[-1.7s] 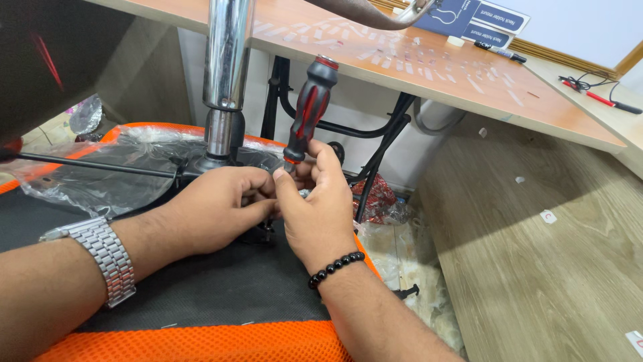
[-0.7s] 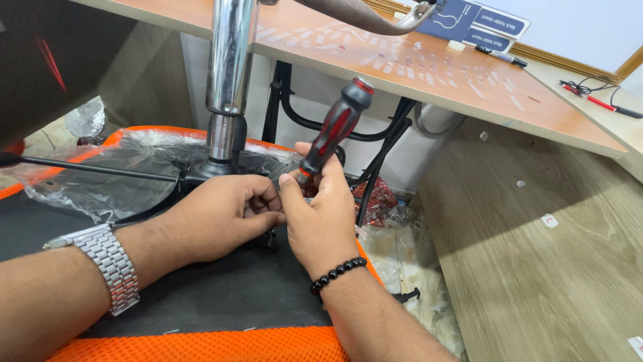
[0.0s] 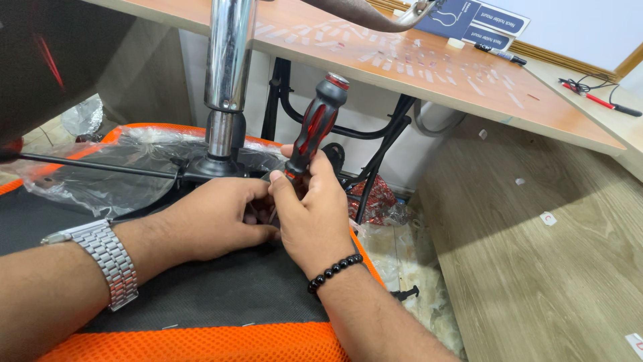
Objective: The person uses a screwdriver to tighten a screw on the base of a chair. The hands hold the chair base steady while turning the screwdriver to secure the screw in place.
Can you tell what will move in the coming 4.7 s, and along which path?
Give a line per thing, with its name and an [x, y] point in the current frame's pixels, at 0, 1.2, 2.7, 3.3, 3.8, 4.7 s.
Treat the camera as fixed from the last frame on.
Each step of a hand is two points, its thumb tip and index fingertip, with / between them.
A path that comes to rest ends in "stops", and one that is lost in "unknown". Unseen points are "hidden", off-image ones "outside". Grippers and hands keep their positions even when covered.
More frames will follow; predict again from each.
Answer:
red and black screwdriver: [305, 147] [319, 142] [313, 142] [308, 140] [299, 138] [311, 143]
left hand: [279, 237]/[276, 217] [271, 241]/[273, 227] [274, 243]/[261, 226] [273, 245]/[257, 231] [272, 245]/[256, 232] [273, 244]/[267, 227]
right hand: [276, 176]/[285, 152] [287, 167]/[306, 142] [282, 181]/[302, 155] [277, 184]/[301, 155] [271, 190]/[281, 171] [281, 189]/[290, 176]

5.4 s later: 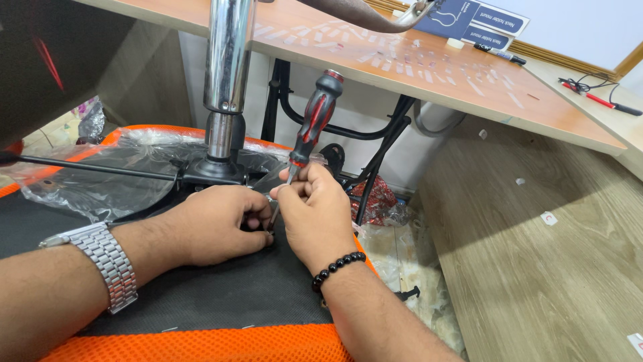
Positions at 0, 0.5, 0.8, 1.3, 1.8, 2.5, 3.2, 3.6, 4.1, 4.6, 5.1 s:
red and black screwdriver: [305, 143] [315, 150] [293, 141] [311, 146] [299, 145] [300, 146] [297, 143] [305, 143] [311, 146] [318, 153] [309, 149]
right hand: [283, 186]/[283, 175] [279, 186]/[292, 178] [274, 187]/[278, 176] [285, 187]/[287, 173] [270, 189]/[293, 178] [272, 187]/[290, 173] [276, 187]/[294, 165] [281, 186]/[306, 159] [287, 183]/[294, 164] [287, 179]/[298, 163] [281, 179]/[305, 161]

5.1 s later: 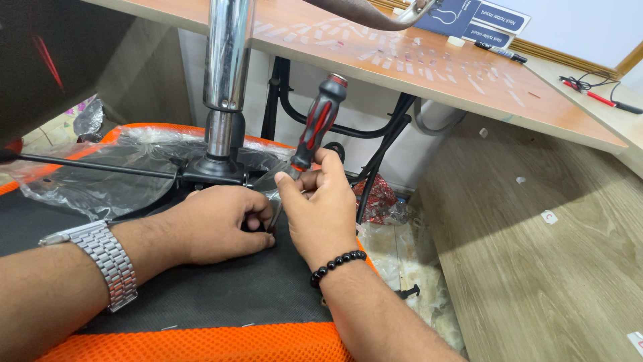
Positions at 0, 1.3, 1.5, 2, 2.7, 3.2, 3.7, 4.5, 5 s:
red and black screwdriver: [308, 147] [288, 140] [293, 142] [310, 149] [316, 148] stops
left hand: [273, 247]/[264, 231] [278, 221]/[273, 215] [278, 220]/[275, 218] [279, 224]/[278, 218] [278, 225]/[275, 217] [278, 221]/[289, 212] [275, 220]/[283, 217] [275, 225]/[277, 216] [267, 227]/[277, 221]
right hand: [281, 178]/[304, 159] [273, 181]/[290, 152] [277, 180]/[291, 153] [277, 181]/[292, 153] [277, 183]/[293, 157] [273, 182]/[294, 152] [273, 186]/[292, 156] [271, 178]/[290, 149] [274, 182]/[294, 155]

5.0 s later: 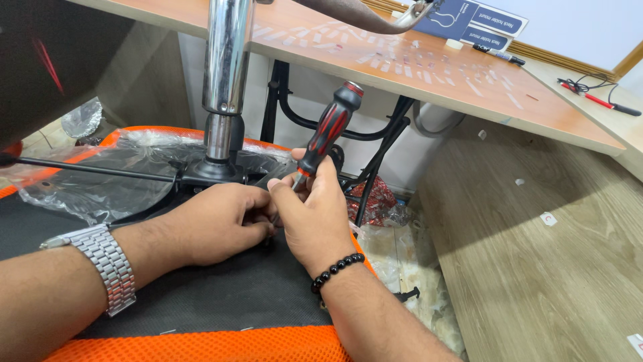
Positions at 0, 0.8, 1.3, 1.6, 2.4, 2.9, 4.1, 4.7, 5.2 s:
red and black screwdriver: [316, 151] [313, 151] [313, 149] [313, 149] [310, 148] [306, 145] [310, 148] [310, 145] [305, 143]
left hand: [267, 230]/[277, 224] [275, 229]/[279, 221] [279, 227]/[277, 221] [276, 228]/[280, 220] [275, 224]/[282, 215] [281, 220]/[282, 213] [278, 239]/[280, 219] [275, 247]/[275, 228] [272, 245]/[274, 228]
right hand: [273, 185]/[294, 158] [274, 183]/[293, 155] [275, 182]/[294, 153] [274, 182]/[293, 154] [275, 182]/[293, 151] [278, 178]/[289, 152] [277, 180]/[296, 155] [280, 181]/[317, 147] [283, 175]/[319, 138]

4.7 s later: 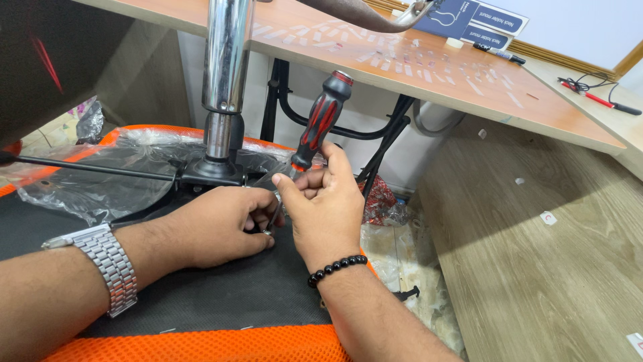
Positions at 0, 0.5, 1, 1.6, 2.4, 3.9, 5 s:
red and black screwdriver: [309, 144] [305, 142] [304, 143] [300, 139] [295, 137] [292, 135] [299, 137]
left hand: [275, 246]/[275, 227] [272, 244]/[273, 227] [272, 242]/[273, 227] [279, 223]/[278, 217] [279, 220]/[264, 218] [281, 225]/[263, 221] [268, 247]/[251, 239]
right hand: [280, 180]/[317, 146] [283, 174]/[319, 137] [279, 178]/[315, 137] [283, 177]/[301, 149] [277, 186]/[300, 149] [273, 186]/[272, 174] [275, 185]/[274, 174]

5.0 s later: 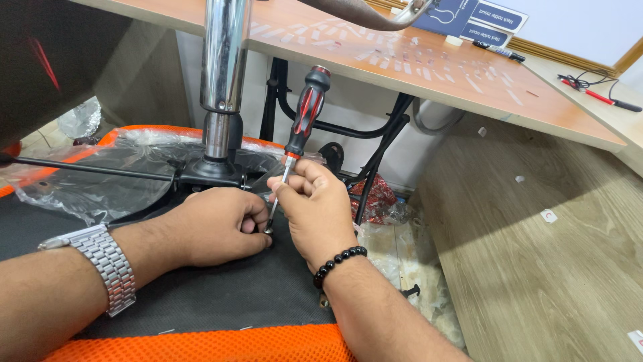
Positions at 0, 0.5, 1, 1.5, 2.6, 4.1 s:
red and black screwdriver: [298, 136] [301, 135] [301, 138] [293, 138] [305, 141] [311, 144]
left hand: [268, 247]/[251, 239] [271, 246]/[261, 234] [276, 247]/[252, 233] [278, 242]/[260, 230] [274, 235]/[256, 228] [276, 226]/[278, 215]
right hand: [275, 185]/[274, 174] [281, 181]/[281, 159] [278, 182]/[279, 164] [272, 185]/[272, 164] [280, 185]/[292, 152] [285, 170]/[298, 141]

